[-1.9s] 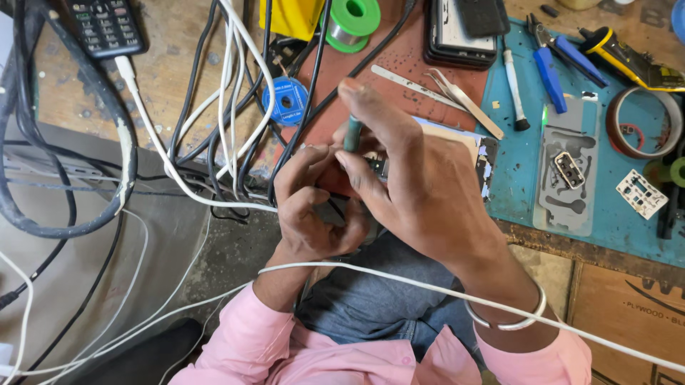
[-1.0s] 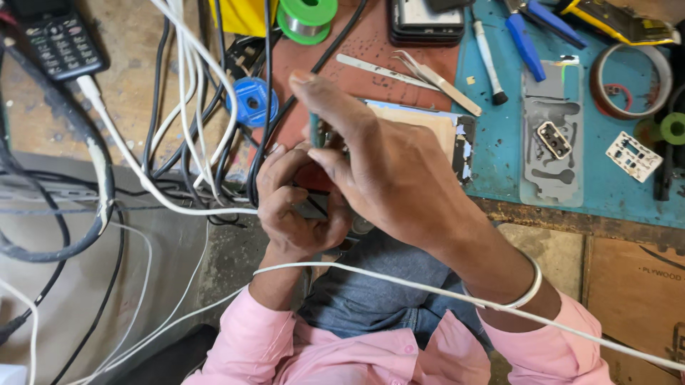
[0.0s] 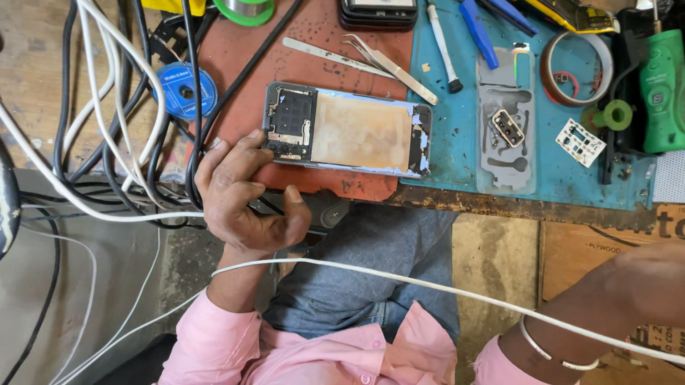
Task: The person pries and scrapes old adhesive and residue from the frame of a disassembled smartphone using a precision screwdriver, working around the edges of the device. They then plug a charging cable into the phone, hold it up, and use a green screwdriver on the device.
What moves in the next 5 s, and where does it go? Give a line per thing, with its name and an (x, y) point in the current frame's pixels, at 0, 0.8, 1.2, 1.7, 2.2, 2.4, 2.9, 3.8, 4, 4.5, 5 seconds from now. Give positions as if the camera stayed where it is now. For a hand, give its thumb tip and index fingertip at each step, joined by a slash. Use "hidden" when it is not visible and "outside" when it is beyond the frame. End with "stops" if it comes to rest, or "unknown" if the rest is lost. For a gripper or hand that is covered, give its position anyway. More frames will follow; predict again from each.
green precision screwdriver: hidden (606, 131) (601, 128) (600, 121) (615, 123) (627, 113) (526, 136) (505, 146) (494, 150) (478, 153) (468, 148)
left hand: (282, 182)/(256, 186) (280, 185)/(248, 188) (278, 184)/(249, 186) (278, 183)/(248, 188) (297, 210)/(242, 181) (345, 247)/(282, 162) (405, 201)/(403, 181) (398, 183)/(396, 167) (398, 183)/(396, 162) (402, 179)/(393, 168) (390, 182)/(395, 164)
right hand: outside/(679, 168) (561, 157)/outside (563, 152)/outside (563, 145)/(683, 133) (576, 137)/outside (586, 122)/outside (490, 135)/(622, 115) (466, 141)/(583, 130) (443, 142)/(574, 118) (441, 160)/(541, 114) (444, 168)/(540, 120)

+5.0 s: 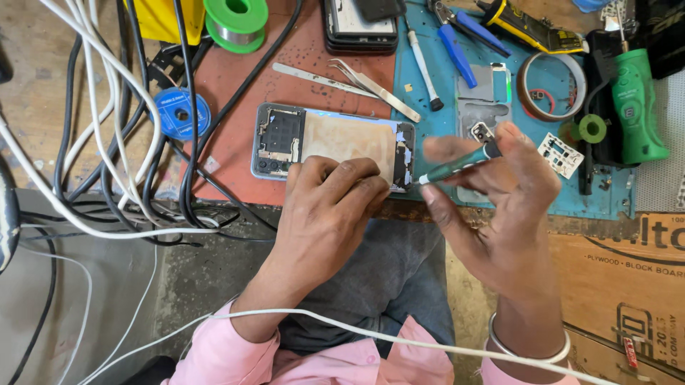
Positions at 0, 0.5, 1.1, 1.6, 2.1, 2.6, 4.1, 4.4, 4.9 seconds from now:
green precision screwdriver: (452, 167) (448, 174) (451, 169) (448, 174) (450, 174) (450, 176) hidden (583, 144) (582, 165)
left hand: (382, 201)/(385, 183) (396, 201)/(396, 187) (391, 200)/(395, 183) (392, 195)/(393, 182) (387, 219)/(379, 204) (382, 204)/(393, 184) (394, 195)/(391, 182) (395, 197)/(390, 185) (395, 210)/(387, 198)
right hand: (431, 186)/(513, 139) (424, 188)/(502, 142) (429, 195)/(505, 141) (426, 194)/(495, 147) (424, 193)/(500, 153) (423, 191)/(506, 153) unknown

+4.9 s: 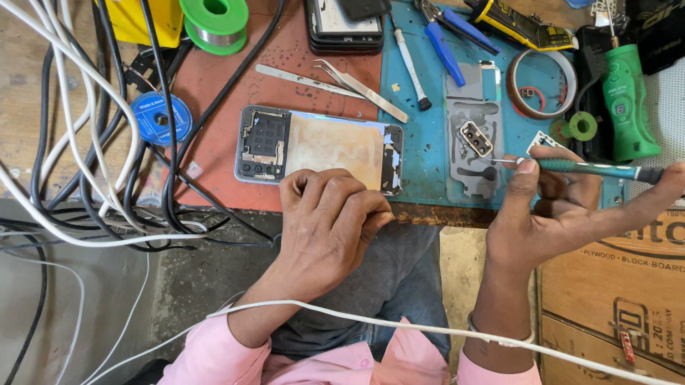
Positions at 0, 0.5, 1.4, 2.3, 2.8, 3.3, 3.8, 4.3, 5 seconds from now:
green precision screwdriver: (578, 167) (565, 162) (491, 127) (467, 130) (451, 118) (443, 112) (450, 116) (447, 115) (443, 118)
left hand: (389, 215)/(380, 202) (391, 218)/(376, 206) (393, 227)/(385, 213) (401, 239)/(379, 223) (400, 243)/(372, 211) (412, 207)/(379, 135) (383, 140)/(385, 130) (378, 146)/(385, 123) (385, 138)/(381, 123)
right hand: (526, 180)/(660, 187) (524, 174)/(651, 183) (452, 139)/(585, 112) (433, 149)/(531, 119) (417, 133)/(498, 79) (418, 129)/(497, 69) (426, 142)/(499, 79) (429, 140)/(498, 77) (413, 136)/(489, 86)

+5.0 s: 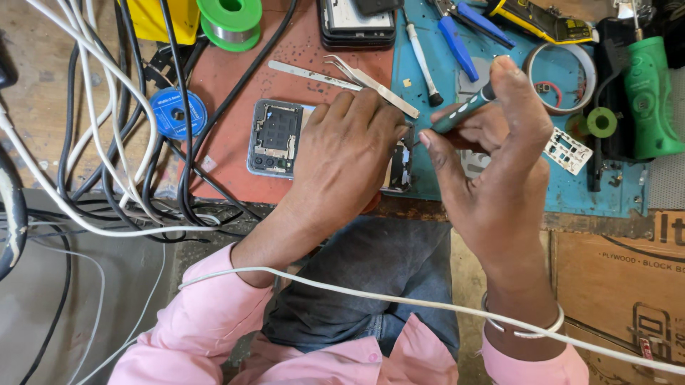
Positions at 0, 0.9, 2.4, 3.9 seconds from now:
green precision screwdriver: (458, 114) (457, 112) (593, 138) (341, 56)
left hand: (398, 135)/(395, 120) (399, 213)/(392, 180) (390, 218)/(384, 210) (322, 181)/(246, 143)
right hand: (428, 133)/(507, 81) (429, 137)/(502, 76) (547, 155)/outside (308, 76)/(403, 15)

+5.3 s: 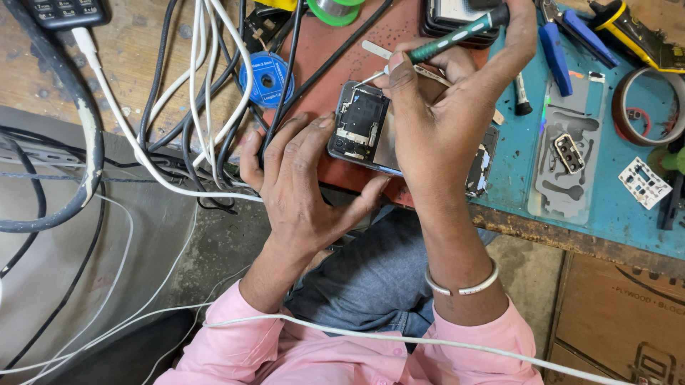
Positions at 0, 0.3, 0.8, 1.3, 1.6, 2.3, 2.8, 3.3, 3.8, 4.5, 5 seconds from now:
green precision screwdriver: (430, 49) (432, 47) (428, 48) (430, 47) (430, 48) (362, 55) (352, 53) (343, 51) hidden hidden hidden
left hand: (382, 171)/(325, 124) (380, 172)/(324, 124) (382, 171)/(323, 124) (382, 171)/(324, 123) (382, 171)/(324, 124) (377, 185)/(331, 132) (366, 180)/(318, 133) (364, 174)/(316, 125) stops
right hand: (396, 59)/(506, 12) (397, 54)/(507, 11) (393, 60)/(504, 10) (397, 64)/(506, 12) (398, 70)/(507, 14) (346, 74)/outside (327, 86)/(359, 5) (330, 66)/outside (321, 63)/outside (330, 72)/outside (337, 69)/outside

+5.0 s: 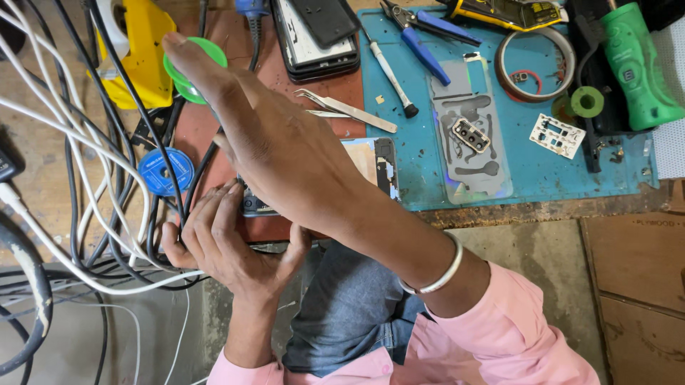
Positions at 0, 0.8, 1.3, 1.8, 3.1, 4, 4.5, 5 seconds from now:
green precision screwdriver: hidden (590, 109) (564, 108) (571, 111) (417, 164) (415, 152) (404, 146) (310, 159)
left hand: (298, 210)/(237, 188) (303, 211)/(239, 194) (303, 210)/(240, 192) (306, 208)/(240, 188) (335, 184)/(318, 181) (336, 189)/(325, 183) (317, 208)/(233, 185) (313, 210)/(235, 193)
right hand: (235, 131)/(212, 60) (555, 130)/outside (543, 128)/(678, 117) (542, 131)/outside (386, 176)/(482, 136) (379, 171)/(497, 112) (367, 177)/(470, 123) (301, 190)/(335, 109)

